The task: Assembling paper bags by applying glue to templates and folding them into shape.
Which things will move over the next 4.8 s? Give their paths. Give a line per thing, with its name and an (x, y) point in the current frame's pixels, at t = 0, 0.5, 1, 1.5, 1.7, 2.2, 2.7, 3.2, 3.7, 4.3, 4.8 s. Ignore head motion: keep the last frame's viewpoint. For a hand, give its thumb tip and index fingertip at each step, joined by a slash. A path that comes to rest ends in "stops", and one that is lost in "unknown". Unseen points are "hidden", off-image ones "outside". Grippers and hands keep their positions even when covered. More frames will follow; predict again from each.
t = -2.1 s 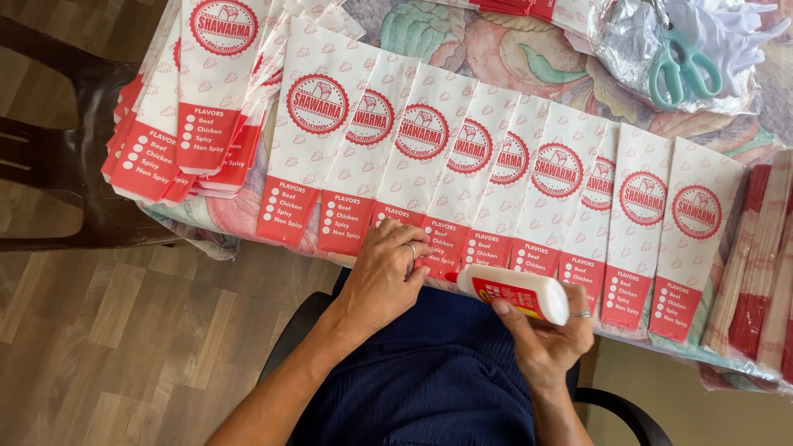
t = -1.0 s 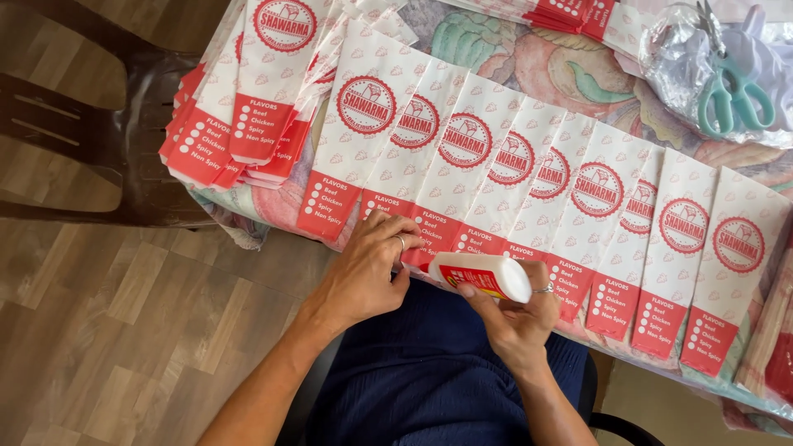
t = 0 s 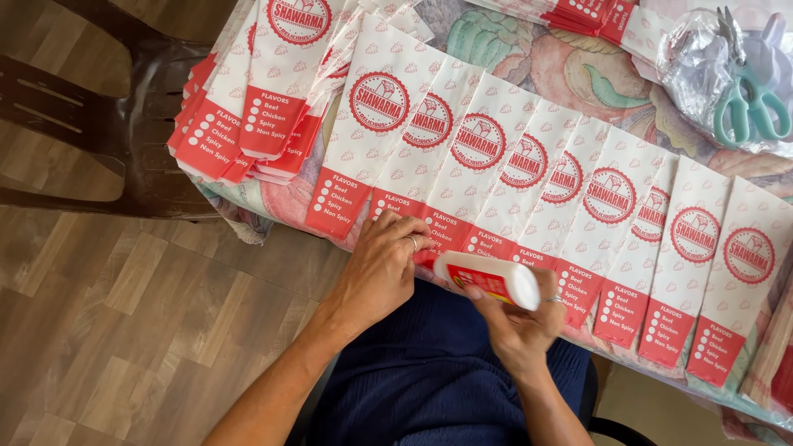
white glue bottle with red nozzle: (484, 278) (477, 272) (419, 253) (443, 260) (428, 252) (420, 251) (451, 254) (400, 229) (424, 229) (397, 220) (361, 207)
left hand: (403, 253)/(431, 245) (385, 241)/(387, 235) (370, 259)/(384, 244) (379, 248)/(385, 243) (374, 246)/(384, 243) (370, 242)/(383, 246) (329, 219)/(325, 213) (329, 225)/(340, 204) (319, 218)/(331, 205) (324, 226)/(340, 197) (315, 234)/(334, 200)
right hand: (473, 289)/(509, 279) (471, 280)/(493, 275) (417, 265)/(449, 249) (440, 276)/(473, 260) (427, 269)/(461, 250) (421, 267)/(454, 249) (450, 259)/(490, 253) (403, 245)/(435, 220) (428, 241)/(462, 216) (403, 234)/(432, 210) (368, 223)/(392, 199)

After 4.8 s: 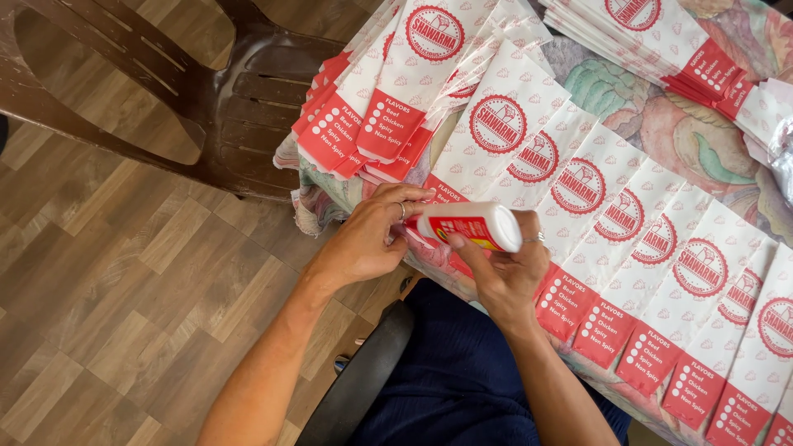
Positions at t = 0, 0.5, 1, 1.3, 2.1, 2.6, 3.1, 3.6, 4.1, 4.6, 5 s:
white glue bottle with red nozzle: (468, 227) (493, 245) (490, 247) (460, 230) (728, 121) (714, 123) stops
left hand: (405, 241)/(430, 213) (417, 230)/(436, 211) (406, 225)/(432, 209) (402, 223)/(433, 209) (450, 202)/(439, 181) (503, 221)/(506, 203) (725, 325)/(751, 315) outside outside outside outside
right hand: (461, 243)/(492, 225) (487, 261)/(521, 244) (484, 261)/(519, 247) (451, 247)/(490, 229) (735, 137)/(768, 107) (746, 143)/(752, 134) outside outside outside outside outside

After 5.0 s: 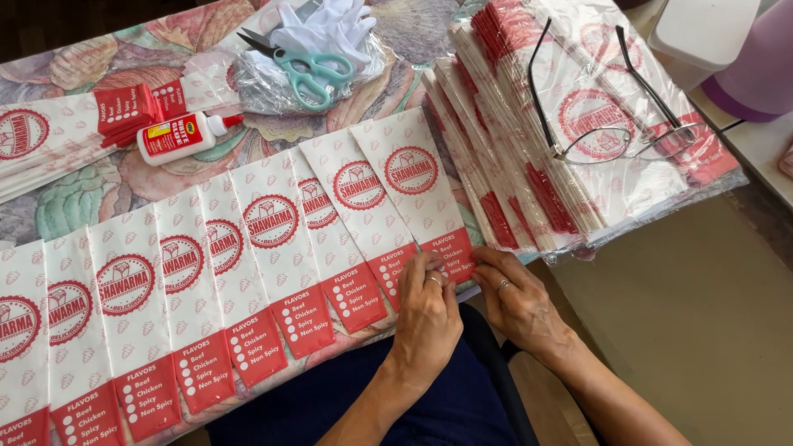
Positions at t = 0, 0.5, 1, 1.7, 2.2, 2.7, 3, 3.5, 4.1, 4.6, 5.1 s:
left hand: (448, 278)/(447, 281) (450, 284)/(446, 282) (453, 278)/(448, 269) (438, 297)/(453, 286) (402, 314)/(398, 304) (392, 308)/(399, 307) (396, 305)/(392, 309) (389, 314)/(390, 294) (397, 311)/(394, 290) (383, 322)/(396, 309) (355, 340)/(347, 332)
right hand: (477, 274)/(475, 267) (478, 264)/(472, 260) (481, 264)/(470, 263) (489, 270)/(475, 262) (431, 309)/(421, 298) (429, 297)/(426, 294) (423, 291)/(431, 295) (416, 292)/(424, 285) (432, 283)/(421, 283) (431, 290)/(407, 288) (377, 332)/(368, 320)

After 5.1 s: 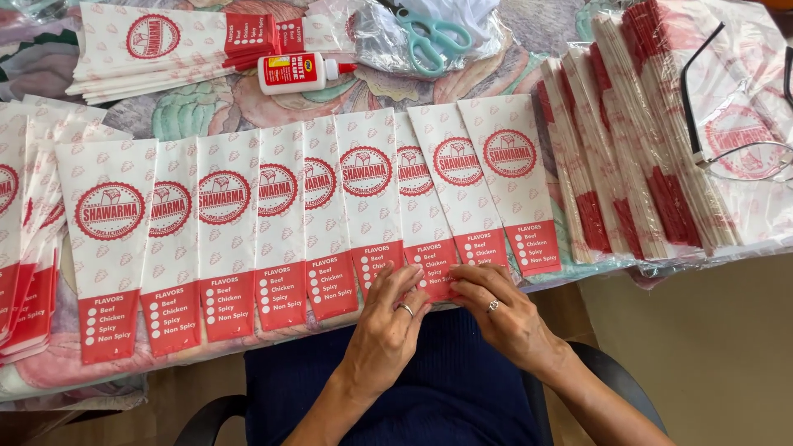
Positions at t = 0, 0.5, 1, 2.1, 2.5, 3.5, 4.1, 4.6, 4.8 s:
left hand: (428, 301)/(424, 291) (421, 292)/(420, 290) (418, 290)/(418, 287) (385, 303)/(401, 291) (375, 316)/(371, 301) (371, 297)/(359, 288) (361, 294)/(357, 287) (339, 313)/(358, 297) (287, 305)/(298, 291)
right hand: (457, 297)/(451, 284) (461, 287)/(459, 286) (449, 280)/(453, 276) (450, 293)/(429, 285) (402, 312)/(397, 300) (396, 298)/(403, 300) (398, 297)/(398, 291) (404, 299)/(390, 292) (399, 302)/(376, 292)

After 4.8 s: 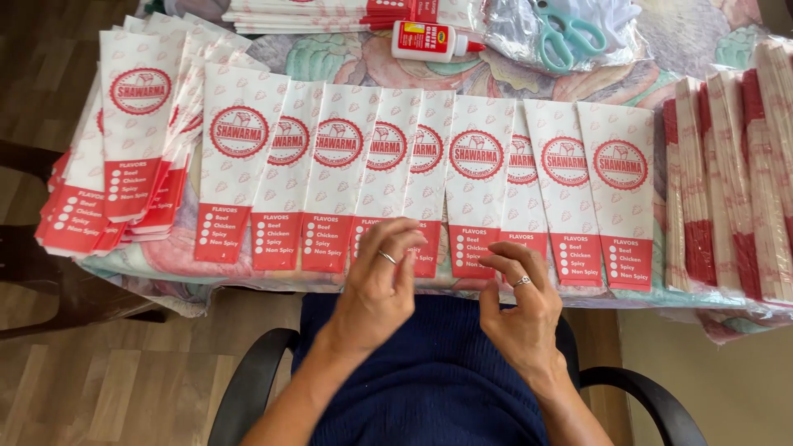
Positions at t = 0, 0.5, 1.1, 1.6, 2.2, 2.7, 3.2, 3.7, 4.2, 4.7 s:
left hand: (408, 248)/(421, 238) (407, 278)/(408, 268) (401, 280)/(401, 271) (406, 264)/(394, 273) (406, 259)/(400, 254) (424, 264)/(405, 249) (402, 289)/(407, 277) (341, 275)/(347, 257) (360, 282)/(358, 270) (361, 266)/(361, 264)
right hand: (500, 276)/(484, 259) (433, 283)/(432, 269) (434, 282)/(434, 276) (430, 266)/(436, 273) (420, 263)/(429, 262) (426, 269)/(433, 264) (443, 273)/(433, 258) (380, 277)/(369, 259) (392, 285)/(387, 277) (390, 270)/(390, 274)

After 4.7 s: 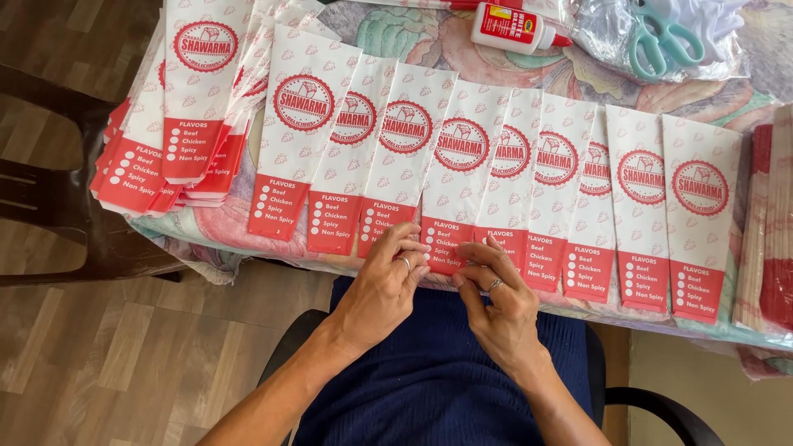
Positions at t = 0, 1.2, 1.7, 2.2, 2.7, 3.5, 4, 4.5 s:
left hand: (426, 263)/(424, 261) (425, 251)/(423, 249) (411, 255)/(425, 250) (353, 265)/(358, 244) (369, 266)/(364, 261) (371, 256)/(369, 264) (385, 247)/(370, 242) (368, 244)/(367, 241)
right hand: (457, 272)/(457, 275) (452, 273)/(460, 261) (463, 274)/(460, 257) (421, 268)/(411, 253) (403, 274)/(401, 268) (401, 261)/(406, 265) (399, 257)/(407, 258) (398, 260)/(412, 257)

